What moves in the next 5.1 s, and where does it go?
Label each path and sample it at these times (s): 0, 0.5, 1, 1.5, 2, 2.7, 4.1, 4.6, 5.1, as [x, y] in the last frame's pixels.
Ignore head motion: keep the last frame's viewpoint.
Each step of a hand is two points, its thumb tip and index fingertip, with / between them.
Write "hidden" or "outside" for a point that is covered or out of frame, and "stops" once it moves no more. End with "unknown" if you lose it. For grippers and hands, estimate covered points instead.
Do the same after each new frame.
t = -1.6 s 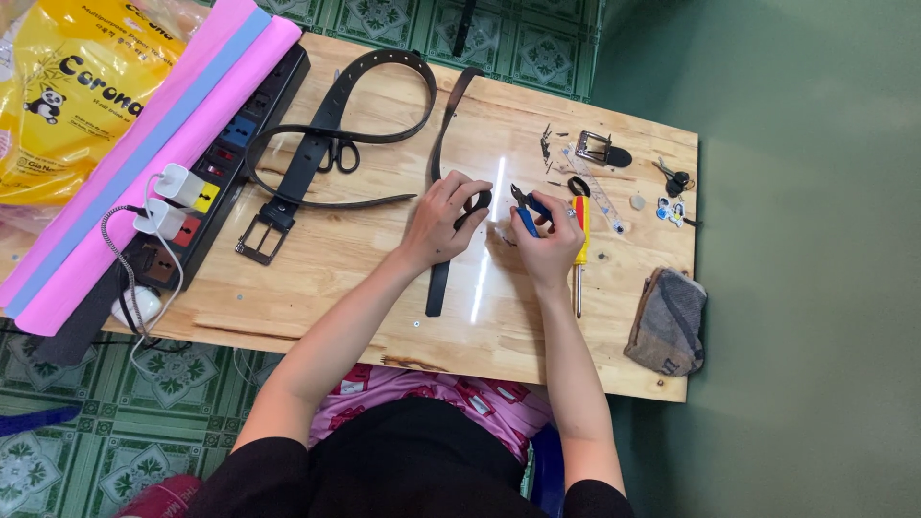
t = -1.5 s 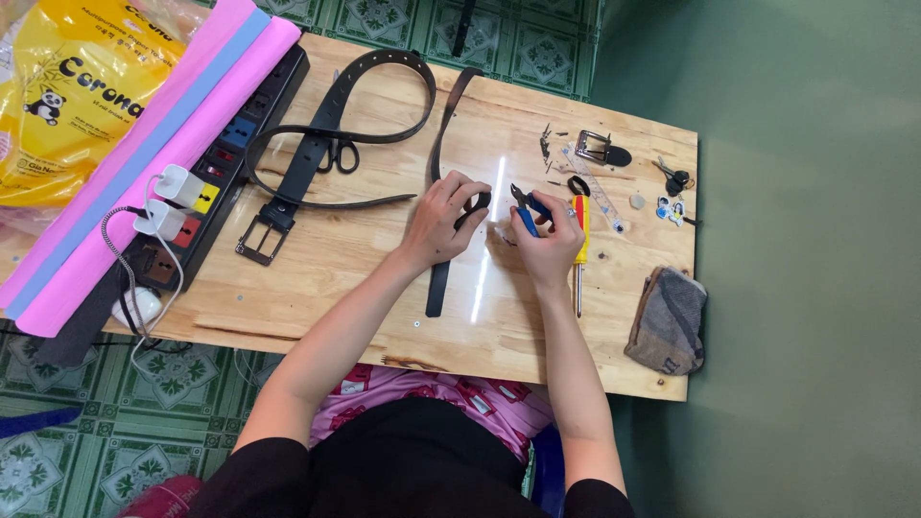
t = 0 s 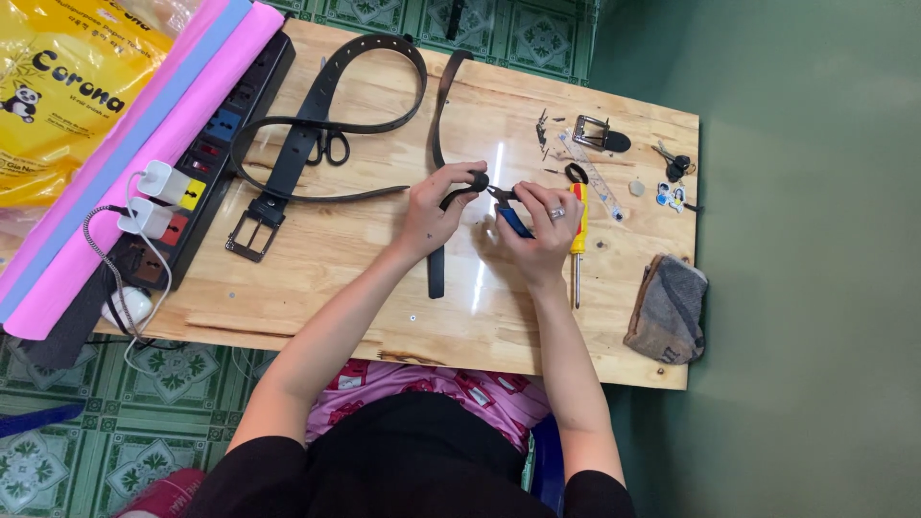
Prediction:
black leather strap without buckle: [473, 180] [473, 183] [475, 184] [473, 185] [473, 185] [474, 186] [444, 188] stops
right hand: [499, 204]/[515, 189] [498, 203]/[511, 189] [506, 198]/[524, 186] [496, 205]/[510, 191] [508, 201]/[523, 188] [508, 201]/[524, 185] [500, 206]/[518, 187] [492, 205]/[507, 190] [484, 211]/[495, 194]

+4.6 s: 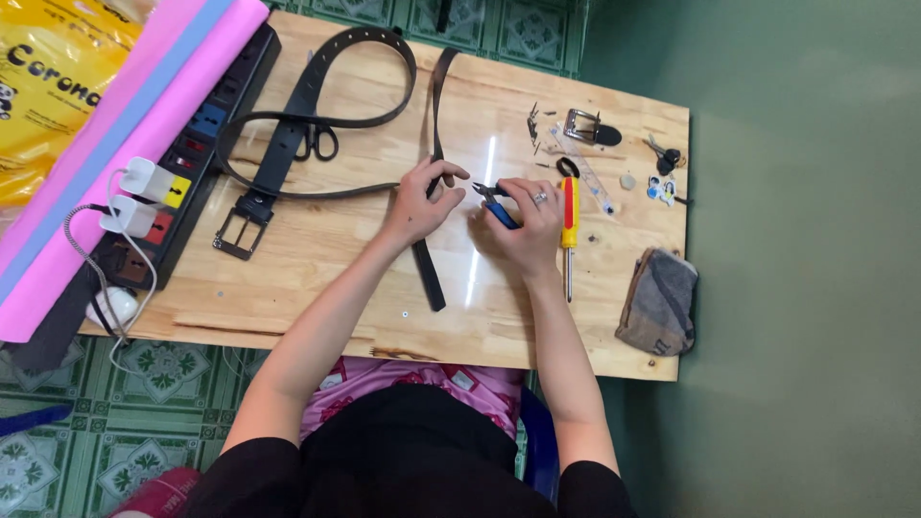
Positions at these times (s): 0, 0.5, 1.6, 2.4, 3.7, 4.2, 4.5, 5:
blue-handled cutting pliers: [497, 203] [491, 209] [503, 199] [518, 192] [609, 217] [597, 227] stops
clear plastic ruler: [581, 170] [581, 170] [581, 170] [581, 170] [581, 170] [585, 163] [580, 155] [600, 156]
left hand: [458, 191]/[464, 175] [466, 192]/[465, 186] [463, 186]/[464, 166] [454, 173]/[458, 184] [462, 184]/[461, 172] [455, 179]/[460, 170] [454, 182]/[459, 174] [443, 165]/[451, 157]
right hand: [483, 200]/[498, 185] [475, 206]/[485, 189] [490, 199]/[505, 180] [502, 191]/[521, 175] [594, 224]/[617, 218] [592, 184]/[605, 176] [585, 178]/[585, 163] [597, 166]/[596, 148]

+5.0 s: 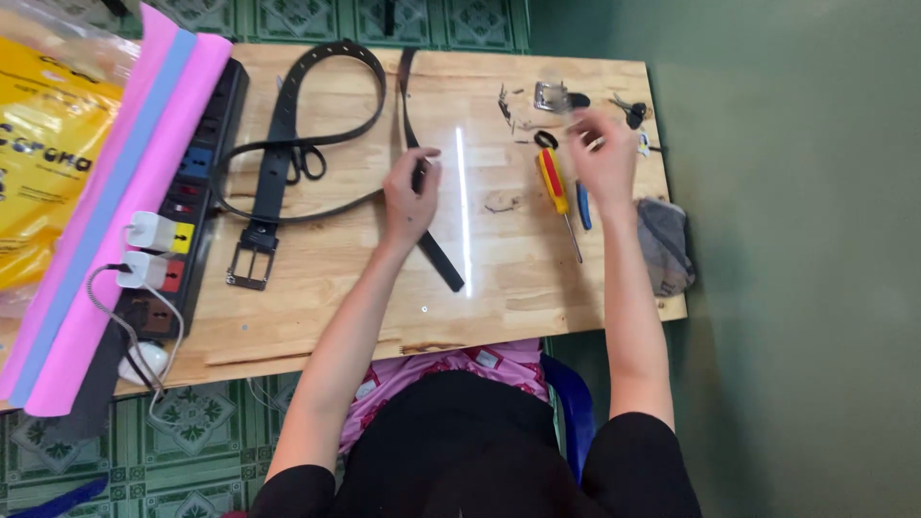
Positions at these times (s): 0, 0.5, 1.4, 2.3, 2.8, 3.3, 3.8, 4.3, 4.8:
black leather strap without buckle: [419, 173] [396, 164] [405, 165] [353, 151] [354, 152] [361, 152] [372, 151] [375, 156] [380, 153]
yellow and red screwdriver: [560, 200] [560, 203] [419, 190] [359, 194] [359, 195] [360, 197] [370, 197] [374, 201] [380, 200]
clear plastic ruler: [578, 122] [578, 229] [445, 185] [469, 141] [473, 140] [566, 225] [538, 237] [493, 169] [503, 235]
left hand: [433, 161]/[439, 152] [404, 151]/[421, 150] [412, 156]/[419, 161] [320, 141]/[353, 164] [323, 140]/[353, 164] [330, 142]/[359, 166] [344, 143]/[370, 168] [348, 144]/[375, 170] [355, 144]/[380, 171]
right hand: [576, 133]/[572, 116] [577, 232]/[583, 218] [422, 213]/[433, 198] [474, 166]/[474, 152] [475, 155]/[475, 142] [564, 231]/[558, 236] [541, 239]/[533, 246] [495, 165]/[492, 172] [509, 236]/[505, 238]

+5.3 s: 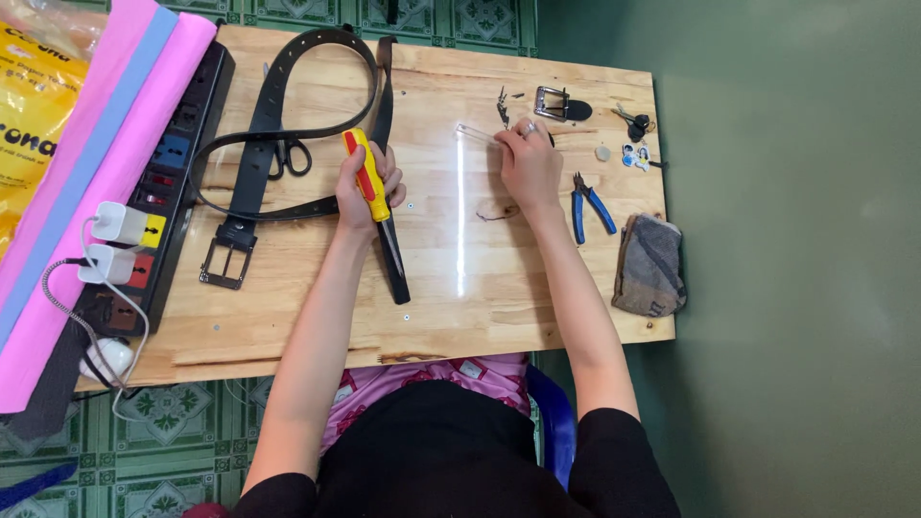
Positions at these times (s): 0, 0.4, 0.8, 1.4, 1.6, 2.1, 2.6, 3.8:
clear plastic ruler: [495, 140] [506, 250] [498, 142] [562, 284] [561, 257] [518, 184] [515, 164] [492, 230]
left hand: [358, 143]/[379, 174] [369, 144]/[388, 172] [370, 147]/[388, 175] [376, 147]/[393, 174] [376, 149]/[393, 176] [381, 151]/[397, 178] [385, 149]/[399, 177] [390, 149]/[403, 178]
right hand: [500, 140]/[499, 143] [510, 251]/[507, 252] [508, 145]/[508, 146] [561, 283]/[565, 272] [553, 262]/[558, 258] [509, 198]/[516, 185] [504, 184]/[510, 186] [495, 238]/[493, 234]

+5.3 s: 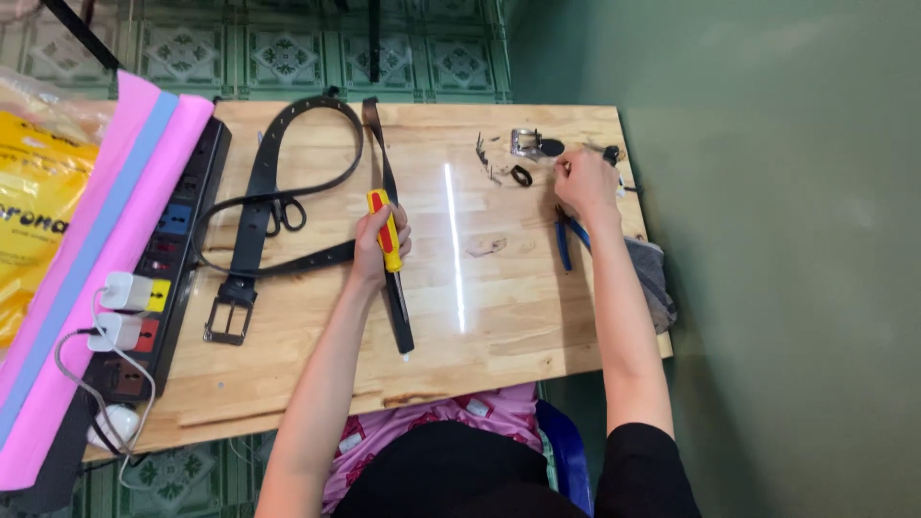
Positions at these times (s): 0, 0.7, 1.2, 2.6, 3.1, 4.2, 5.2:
black leather strap without buckle: [391, 201] [410, 221] [403, 222] [414, 244] [415, 278] [430, 231] [422, 223]
blue-handled cutting pliers: [567, 232] [567, 232] [567, 232] [567, 232] [567, 232] [561, 256] [553, 257]
yellow and red screwdriver: [390, 253] [442, 236] [465, 213] [638, 231] [609, 227] stops
clear plastic ruler: [557, 167] [565, 186] stops
left hand: [388, 202]/[399, 226] [423, 210]/[434, 213] [416, 215]/[434, 209] [415, 251]/[397, 213] [427, 373]/[427, 359] [420, 248]/[431, 222] [415, 215]/[425, 206]
right hand: [559, 168]/[557, 167] [442, 246]/[439, 239] [466, 226]/[465, 215] [632, 235]/[645, 229] [607, 237]/[618, 228] [574, 277]/[573, 253] [547, 270]/[555, 251]

